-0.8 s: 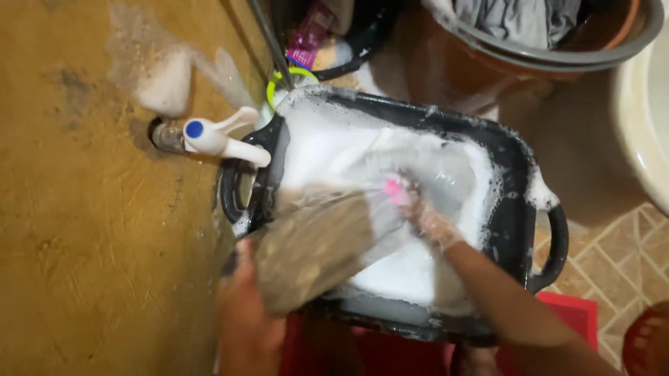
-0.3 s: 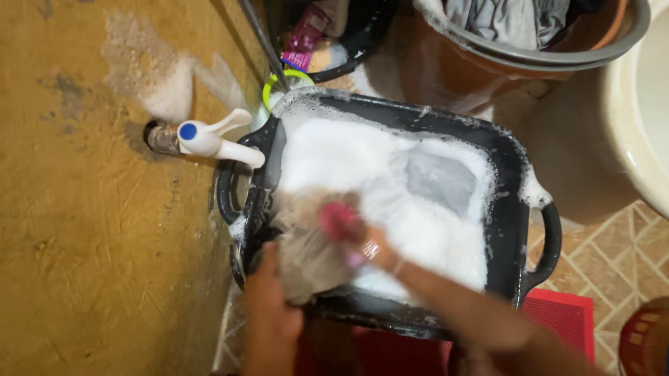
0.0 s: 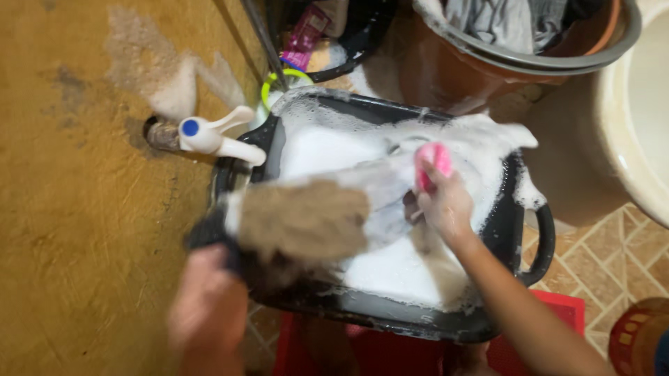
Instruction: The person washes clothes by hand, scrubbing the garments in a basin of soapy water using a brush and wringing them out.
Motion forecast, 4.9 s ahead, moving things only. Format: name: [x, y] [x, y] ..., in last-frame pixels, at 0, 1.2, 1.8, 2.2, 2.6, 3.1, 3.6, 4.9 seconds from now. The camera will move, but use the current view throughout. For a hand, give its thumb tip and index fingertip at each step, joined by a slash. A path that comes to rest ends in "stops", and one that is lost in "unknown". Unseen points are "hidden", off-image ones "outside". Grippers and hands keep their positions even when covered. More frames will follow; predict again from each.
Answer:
grey garment with dark trim: [329, 217] [338, 233] [345, 227] [398, 212] [288, 215] [508, 198] [597, 168] [521, 261]
pink scrub brush: [432, 165] [390, 188] [419, 208] outside hidden hidden hidden hidden
left hand: [265, 244]/[284, 242] [234, 242]/[259, 243] [263, 226]/[281, 224] [540, 60]/[534, 151] unknown
right hand: [420, 203]/[426, 182] [375, 214]/[375, 210] [395, 218]/[397, 200] [373, 267]/[401, 172] [379, 185]/[377, 177] [596, 117]/[540, 106] outside [655, 258]/outside

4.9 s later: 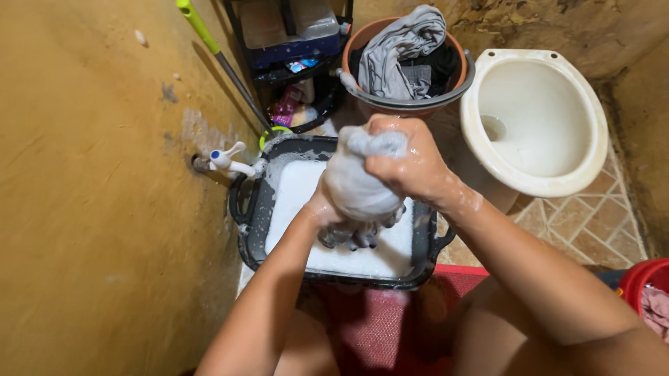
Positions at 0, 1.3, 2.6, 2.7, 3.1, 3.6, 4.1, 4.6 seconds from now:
grey garment with dark trim: [364, 183] [354, 131] [318, 119] [323, 116] [355, 127] [336, 148] [371, 129] hidden
left hand: [388, 189]/[386, 167] [355, 169]/[366, 148] [358, 135]/[357, 125] [355, 135]/[357, 126] [337, 125]/[358, 105] [332, 132]/[348, 135] [315, 120]/[356, 137] [360, 155]/[355, 164]
right hand: [371, 159]/[376, 156] [410, 100]/[375, 84] [359, 150]/[381, 100] [393, 127]/[386, 136] [405, 102]/[373, 102] [343, 184]/[352, 149] [411, 93]/[406, 92] unknown

